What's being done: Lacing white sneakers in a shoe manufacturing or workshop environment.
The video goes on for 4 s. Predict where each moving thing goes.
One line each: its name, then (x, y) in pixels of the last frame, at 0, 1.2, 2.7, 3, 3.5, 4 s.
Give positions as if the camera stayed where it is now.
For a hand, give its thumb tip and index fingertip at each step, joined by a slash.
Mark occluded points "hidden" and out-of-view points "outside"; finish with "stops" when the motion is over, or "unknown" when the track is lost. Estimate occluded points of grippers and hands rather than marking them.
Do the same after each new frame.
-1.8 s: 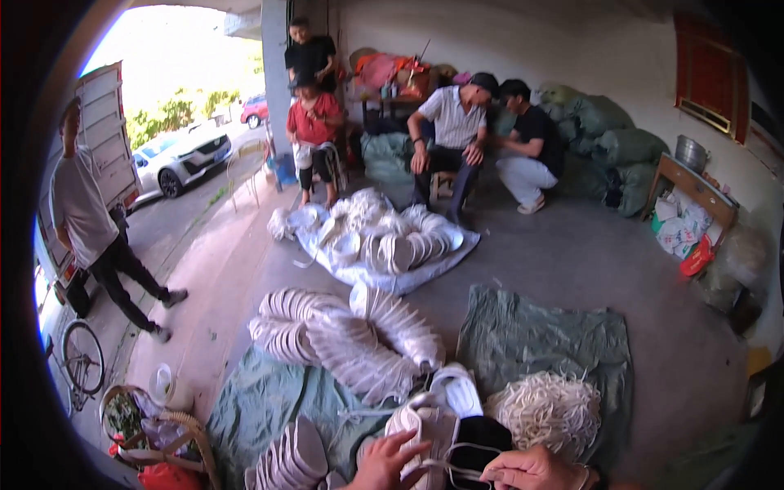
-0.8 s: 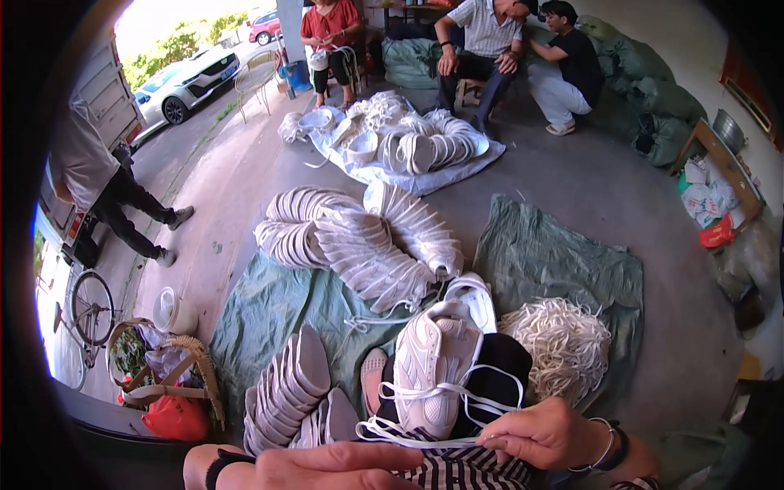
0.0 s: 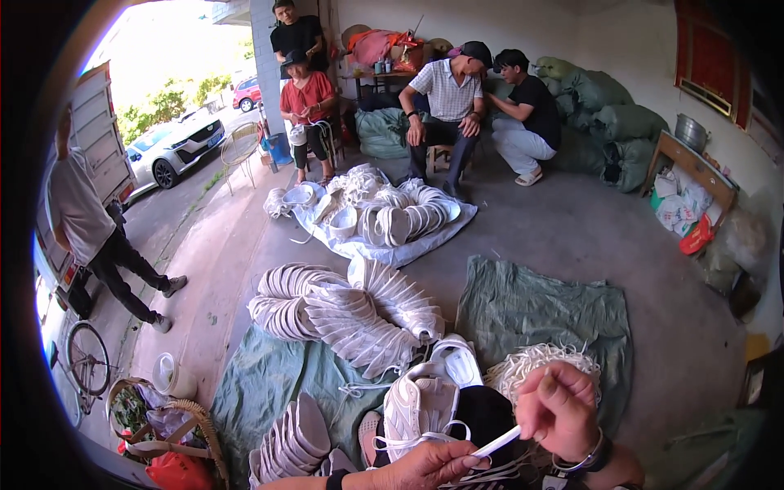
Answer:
flat white shoelace: (484, 448) (450, 426) (499, 422) (501, 454) (472, 387) (409, 444)
left hand: (471, 470)/(482, 457) (434, 452)/(416, 410) (417, 436)/(421, 433) (439, 445)/(441, 438) (303, 351)/(308, 361) (161, 412)/(164, 413)
right hand: (551, 378)/(520, 389) (445, 407)/(441, 405) (600, 425)/(581, 394) outside (648, 350)/(634, 346) (609, 423)/(606, 427)

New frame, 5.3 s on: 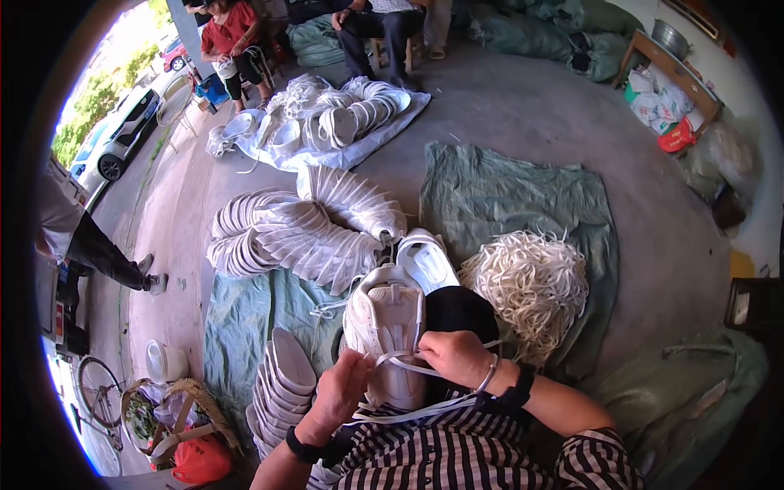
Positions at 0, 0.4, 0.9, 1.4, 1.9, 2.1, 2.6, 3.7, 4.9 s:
white sneaker: (387, 337) (387, 339) (386, 335) (384, 317) (384, 301) (386, 301) (383, 301) (383, 328) (386, 340)
flat white shoelace: (397, 360) (398, 361) (397, 355) (391, 346) hidden hidden hidden (381, 366) (389, 351)
left hand: (362, 363)/(364, 365) (374, 362)/(375, 368) (376, 359)/(369, 362) (349, 314)/(366, 306) (384, 309)/(389, 298) (394, 311)/(397, 304) (408, 333)/(402, 336) (369, 344)/(374, 340) (336, 362)/(330, 354)
right hand: (421, 354)/(426, 351) (429, 351)/(427, 348) (425, 349)/(427, 344) (421, 350)/(418, 341) (420, 347)/(415, 339) (418, 350)/(410, 343) (426, 352)/(427, 341) (366, 356)/(364, 358) (443, 320)/(435, 331)

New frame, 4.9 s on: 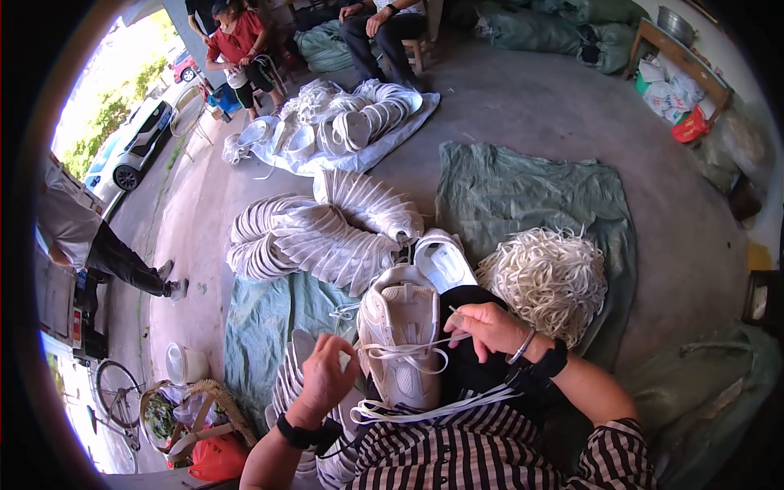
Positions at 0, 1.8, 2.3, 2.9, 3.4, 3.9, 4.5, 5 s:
flat white shoelace: (404, 350) (400, 347) (390, 342) (409, 345) stops
left hand: (352, 361)/(347, 353) (357, 328)/(357, 323) (292, 317)/(293, 313) (355, 334)/(353, 307) (382, 355)/(380, 360) (385, 349)/(386, 358) (387, 343)/(378, 351) (389, 336)/(379, 339)
right hand: (457, 319)/(450, 330) (434, 353)/(438, 354) (441, 345)/(450, 346) (470, 307)/(472, 304) (444, 339)/(446, 337) (440, 335)/(445, 340) (436, 344)/(441, 344) (436, 340)/(435, 337)

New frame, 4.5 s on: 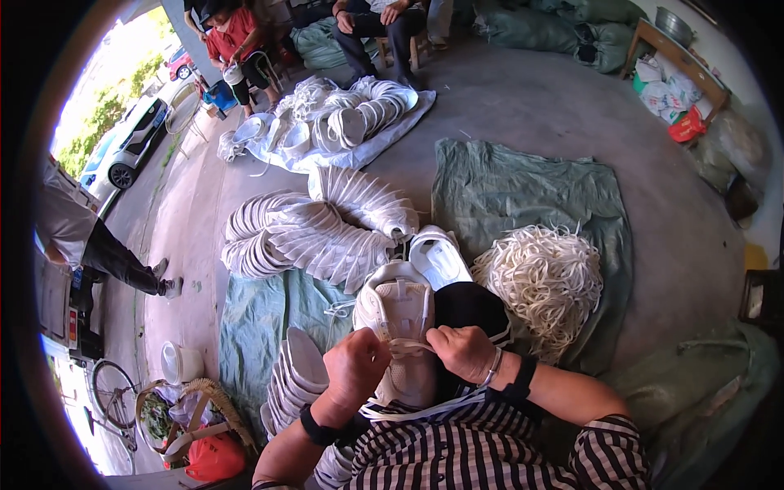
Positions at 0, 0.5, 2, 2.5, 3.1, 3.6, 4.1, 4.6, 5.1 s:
white sneaker: (397, 334) (395, 332) (394, 309) (394, 303) (385, 303) (396, 329) (396, 337) stops
flat white shoelace: (405, 347) (406, 342) (405, 340) hidden hidden (383, 352) (392, 337) (403, 337) (437, 334)
left hand: (382, 341)/(373, 349) (384, 334)/(374, 337) (393, 333)/(398, 319) (423, 330)/(422, 312) (400, 357)/(404, 350) (368, 342)/(368, 339) (213, 299)/(219, 298) (295, 316)/(290, 300) (411, 342)/(417, 335)
right hand: (432, 341)/(437, 341) (432, 337)/(431, 334) (424, 336)/(428, 330) (436, 332)/(426, 322) (379, 318)/(376, 307) (405, 361)/(392, 348) (494, 275)/(485, 288) (498, 279)/(494, 287) (441, 314)/(441, 328)

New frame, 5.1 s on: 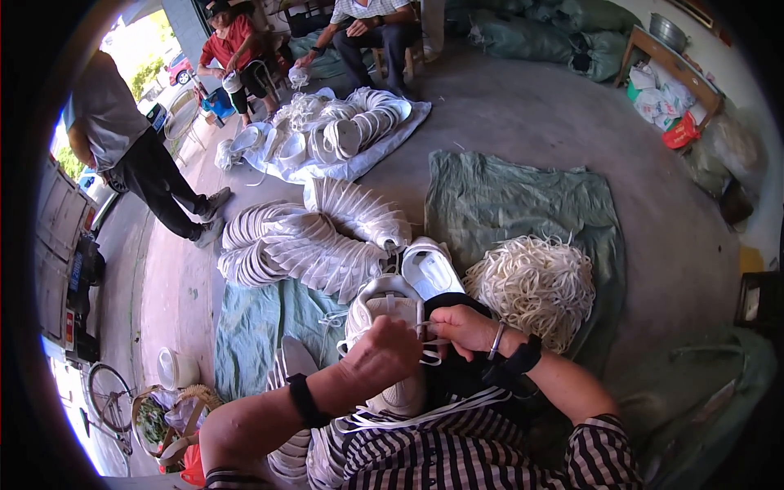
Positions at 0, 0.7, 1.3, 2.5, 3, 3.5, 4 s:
flat white shoelace: (426, 343) (412, 340) (417, 347) (388, 347) (397, 347) (397, 354) (396, 354)
left hand: (401, 351)/(406, 344) (378, 361)/(386, 352) (370, 355)/(365, 347) (304, 337)/(304, 337) (347, 336)/(350, 321) (363, 351)/(369, 361) (365, 349)/(371, 359)
right hand: (430, 324)/(431, 338) (441, 309)/(437, 318) (504, 280)/(498, 286) (483, 316)/(483, 328) (433, 328)/(436, 329) (429, 349)/(436, 352) (429, 340)/(436, 342)

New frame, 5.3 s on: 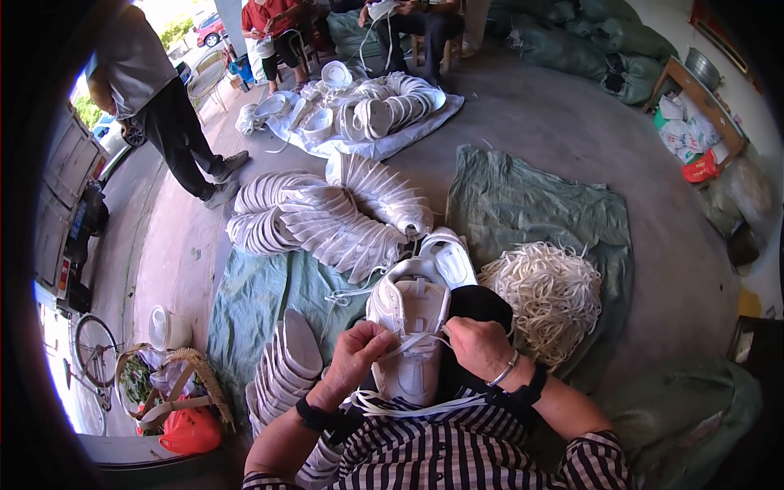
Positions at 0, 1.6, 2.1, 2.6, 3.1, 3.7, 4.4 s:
white sneaker: (408, 332) (404, 302) (407, 314) (405, 331) stops
flat white shoelace: (414, 341) (417, 334) (444, 318) (441, 331) (446, 328) (437, 321) (410, 342)
left hand: (389, 332)/(390, 344) (396, 317)/(409, 306) (401, 311)/(404, 307) (396, 326)/(411, 302) (403, 321)/(413, 312) (437, 358)/(444, 351) (400, 324)/(411, 310)
right hand: (450, 331)/(457, 335) (432, 324)/(438, 320) (455, 265)/(454, 263) (466, 303)/(460, 303) (469, 298)/(463, 295) (429, 308)/(431, 305) (421, 324)/(424, 324)

